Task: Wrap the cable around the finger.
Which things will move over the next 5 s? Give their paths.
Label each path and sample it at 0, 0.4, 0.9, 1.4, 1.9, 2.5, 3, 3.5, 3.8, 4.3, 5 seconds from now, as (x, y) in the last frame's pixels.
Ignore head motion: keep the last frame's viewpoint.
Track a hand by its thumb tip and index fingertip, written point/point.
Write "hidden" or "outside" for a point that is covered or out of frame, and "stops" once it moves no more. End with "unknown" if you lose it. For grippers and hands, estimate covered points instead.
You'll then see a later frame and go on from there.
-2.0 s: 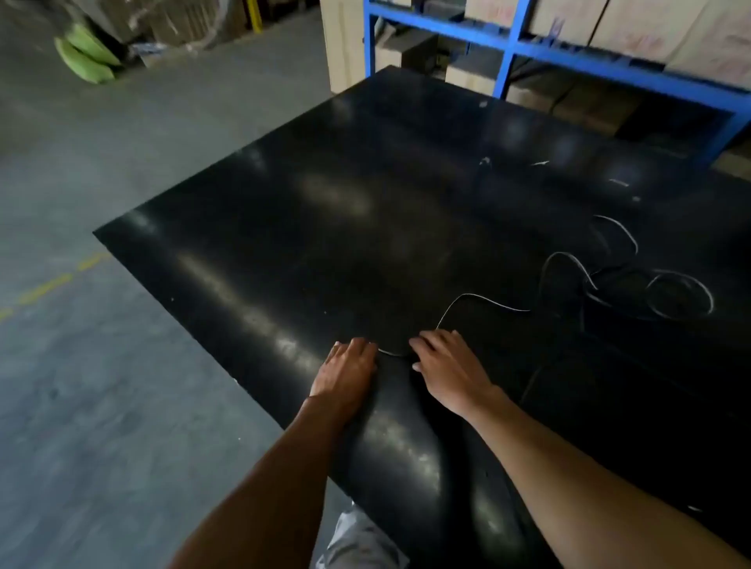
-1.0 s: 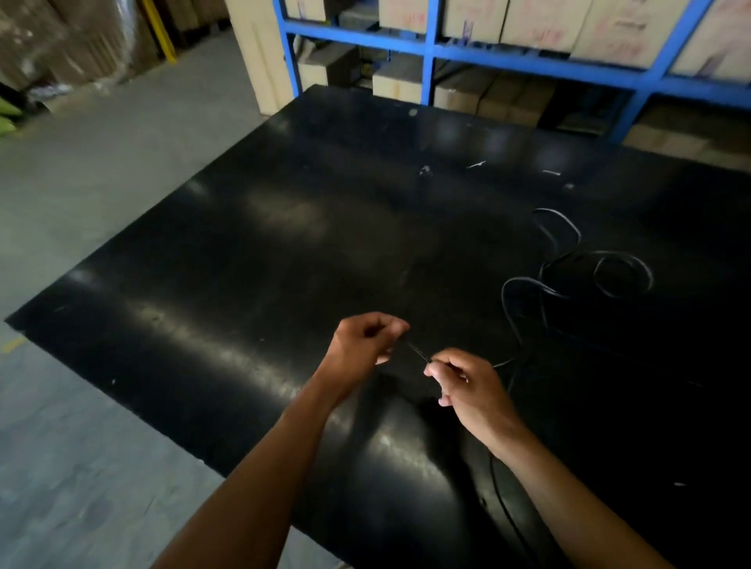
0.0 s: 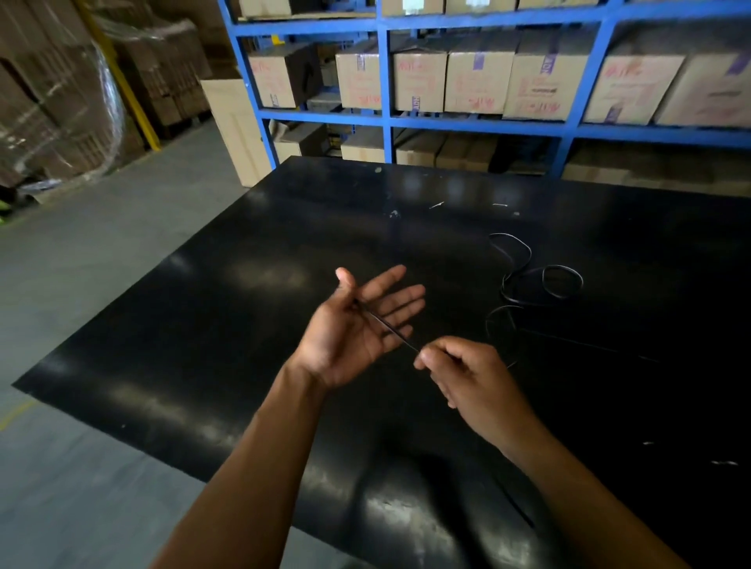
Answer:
black cable: (507, 299) (489, 304) (494, 303) (499, 297) (401, 267) (404, 310) (412, 318) (436, 321) (420, 313) (396, 262) (405, 280)
left hand: (344, 270)/(400, 277) (314, 256)/(368, 246) (342, 265)/(406, 269) (371, 288)/(420, 312) (331, 231)/(374, 235) (333, 217)/(386, 217) (364, 242)/(428, 251) (397, 274)/(450, 290) (378, 263)/(421, 278) (342, 217)/(380, 226) (345, 203)/(399, 206)
right hand: (425, 350)/(417, 369) (401, 348)/(393, 365) (427, 361)/(426, 372) (429, 256)/(430, 259) (404, 277)/(413, 301) (411, 370)/(403, 390) (439, 313)/(435, 329) (445, 240)/(448, 247) (432, 235)/(443, 239) (414, 275)/(422, 306) (414, 356)/(412, 376)

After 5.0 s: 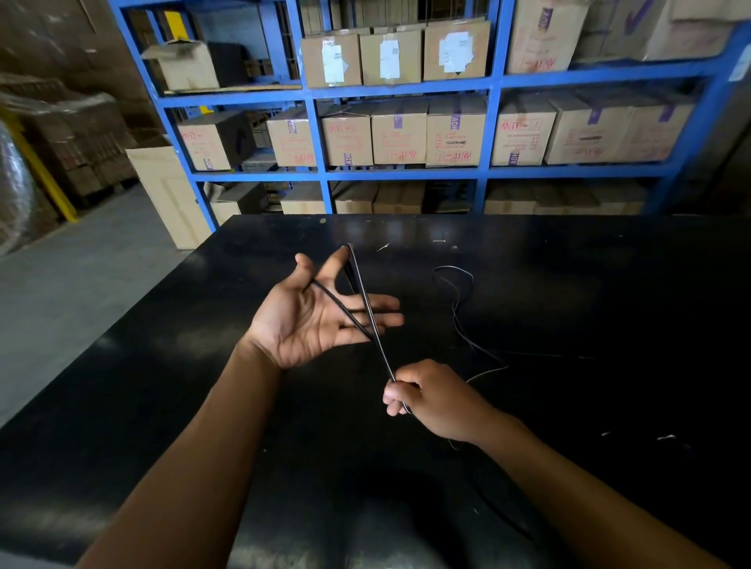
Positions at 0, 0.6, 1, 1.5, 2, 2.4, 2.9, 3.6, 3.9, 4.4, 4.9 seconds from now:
black cable: (371, 319) (385, 338) (400, 358) (381, 337) (360, 296) (365, 310) (385, 333) (383, 356) (365, 328) (358, 300) (370, 307)
left hand: (310, 255)/(358, 253) (339, 276)/(397, 280) (361, 296)/(413, 304) (339, 287)/(379, 296) (311, 256)/(351, 262) (309, 252)/(349, 254) (339, 269)/(399, 276) (344, 302)/(388, 312) (318, 282)/(359, 291) (301, 250)/(341, 255) (322, 250)/(372, 253)
right hand: (393, 388)/(394, 409) (417, 298)/(407, 300) (411, 260)/(406, 266) (395, 250)/(397, 251) (384, 306)/(387, 330) (380, 390)/(374, 414) (406, 340)/(399, 351) (402, 273)/(408, 276) (380, 291)/(390, 295) (369, 352)/(375, 375) (373, 395)/(377, 411)

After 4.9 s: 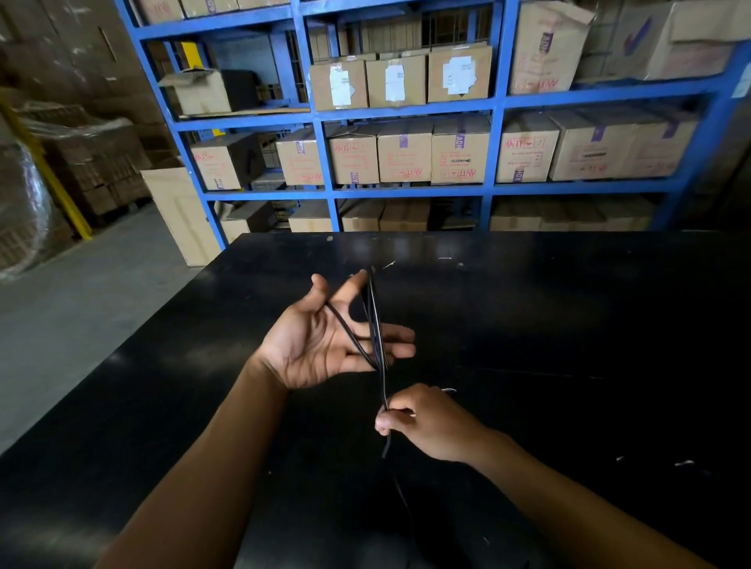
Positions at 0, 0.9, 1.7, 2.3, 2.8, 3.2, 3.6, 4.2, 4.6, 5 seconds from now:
black cable: (375, 328) (409, 389) (381, 346) (378, 330) (378, 314) (383, 308) (398, 344) (414, 363) (424, 393) (411, 385)
left hand: (328, 273)/(378, 275) (373, 320)/(418, 332) (338, 290)/(383, 303) (329, 283)/(373, 292) (315, 264)/(353, 267) (324, 260)/(372, 259) (352, 275)/(406, 282) (373, 292)/(429, 302) (393, 320)/(440, 336) (379, 320)/(420, 336)
right hand: (379, 418)/(383, 435) (423, 288)/(425, 290) (390, 314)/(394, 324) (390, 338)/(403, 348) (393, 383)/(390, 402) (399, 394)/(392, 415) (420, 382)/(412, 397) (424, 336)/(428, 342) (431, 303)/(440, 309) (429, 298)/(442, 302)

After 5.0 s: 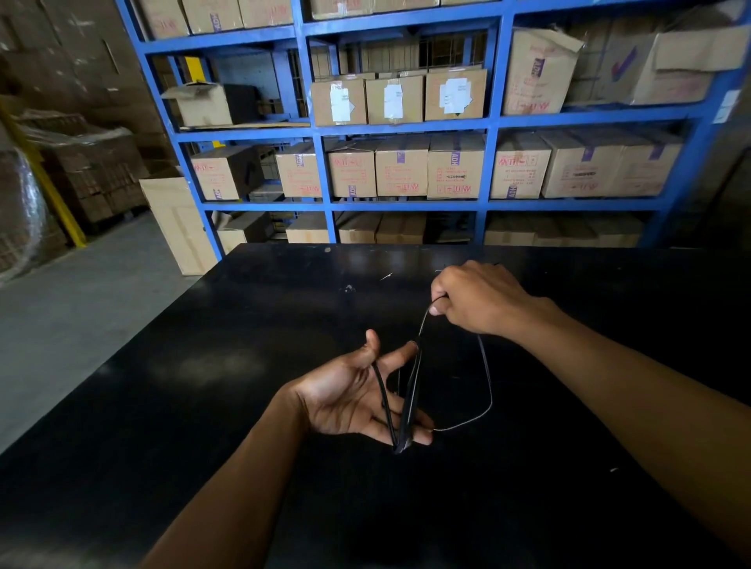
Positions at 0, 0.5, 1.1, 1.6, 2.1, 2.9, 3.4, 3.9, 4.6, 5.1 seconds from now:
black cable: (411, 393) (409, 376) (392, 357) (391, 347) (381, 318) (403, 393) (424, 418) (420, 422) (379, 353) (386, 341)
left hand: (380, 329)/(420, 345) (374, 322)/(413, 335) (360, 306)/(402, 323) (356, 302)/(391, 311) (324, 279)/(364, 276) (371, 319)/(420, 328) (397, 343)/(441, 357) (394, 343)/(440, 359) (329, 304)/(373, 308) (343, 285)/(397, 289)
right hand: (429, 308)/(441, 312) (413, 323)/(426, 334) (414, 360)/(412, 358) (404, 379)/(419, 398) (407, 409)/(393, 393) (439, 375)/(439, 370) (444, 338)/(440, 329) (452, 339)/(447, 331) (411, 393)/(408, 425) (390, 436)/(387, 454)

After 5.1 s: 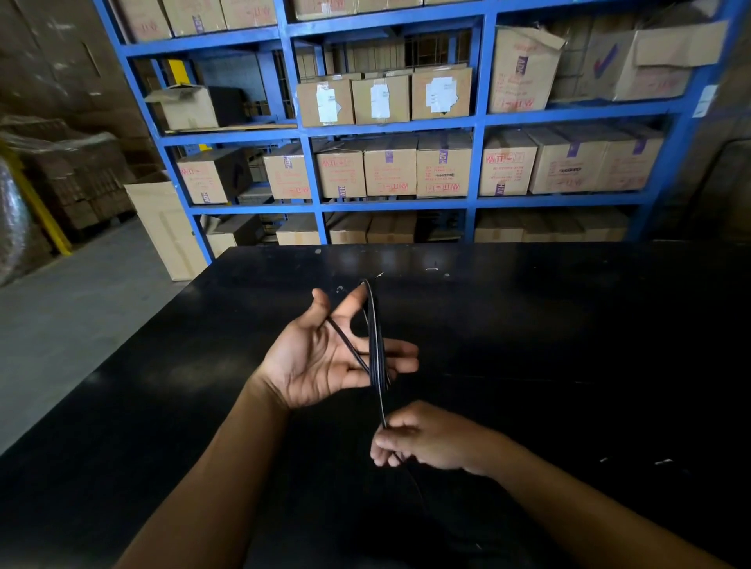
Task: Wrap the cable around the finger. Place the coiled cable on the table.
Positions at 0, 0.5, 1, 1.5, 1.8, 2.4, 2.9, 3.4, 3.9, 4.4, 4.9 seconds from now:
black cable: (375, 340) (402, 394) (386, 389) (374, 344) (385, 355) (394, 377) (388, 393) (400, 434) (483, 474) (603, 496) (606, 498)
left hand: (331, 286)/(385, 288) (366, 322)/(423, 334) (347, 327)/(391, 338) (324, 301)/(367, 302) (339, 303)/(396, 304) (361, 325)/(406, 360) (363, 360)/(374, 382) (379, 394)/(388, 406) (479, 423)/(490, 435) (592, 444)/(595, 451) (592, 442)/(600, 457)
right hand: (382, 435)/(380, 453) (410, 336)/(407, 340) (409, 306)/(413, 312) (391, 410)/(380, 430) (402, 422)/(395, 430) (416, 387)/(411, 382) (418, 389)/(405, 384) (423, 448)/(409, 441) (510, 450)/(508, 424) (619, 466)/(613, 443) (625, 467)/(623, 450)

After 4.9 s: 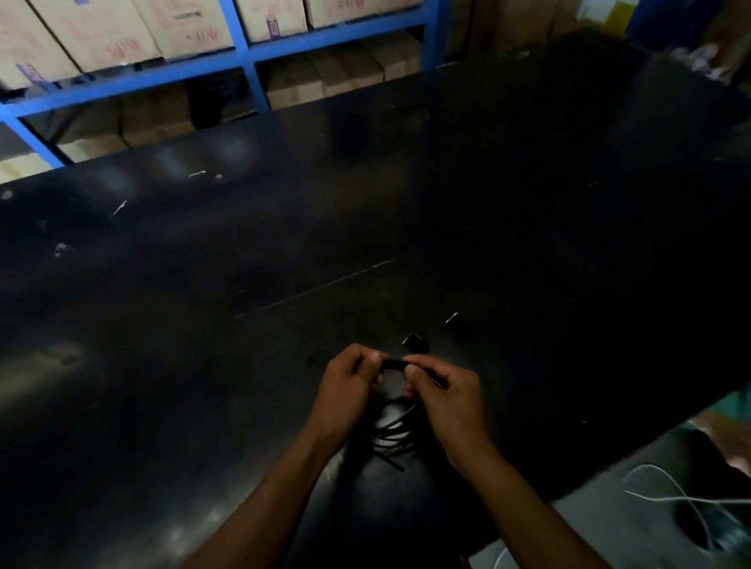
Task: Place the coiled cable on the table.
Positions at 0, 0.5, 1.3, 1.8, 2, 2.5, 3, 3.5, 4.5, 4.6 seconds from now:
black cable: (393, 411) (383, 378) (339, 342) (287, 382) (271, 416) (247, 417) (274, 407) (275, 374) (288, 396) (288, 399)
black binder clip: (415, 343) (417, 344) (367, 335) (296, 320) (279, 344) (239, 353) (291, 351) (283, 319) (301, 331) (300, 332)
left hand: (375, 354)/(385, 366) (359, 335)/(369, 347) (311, 294)/(319, 306) (258, 318)/(266, 338) (238, 341)/(246, 366) (221, 343)/(222, 359) (262, 349)/(256, 365) (260, 320)/(259, 329) (275, 342)/(272, 349) (278, 342)/(272, 350)
right hand: (407, 368)/(400, 356) (422, 358)/(416, 337) (356, 339)/(347, 333) (328, 359)/(312, 348) (314, 379)/(298, 372) (249, 368)/(245, 358) (286, 333)/(273, 334) (284, 304)/(280, 305) (289, 328)/(285, 331) (283, 328)/(282, 335)

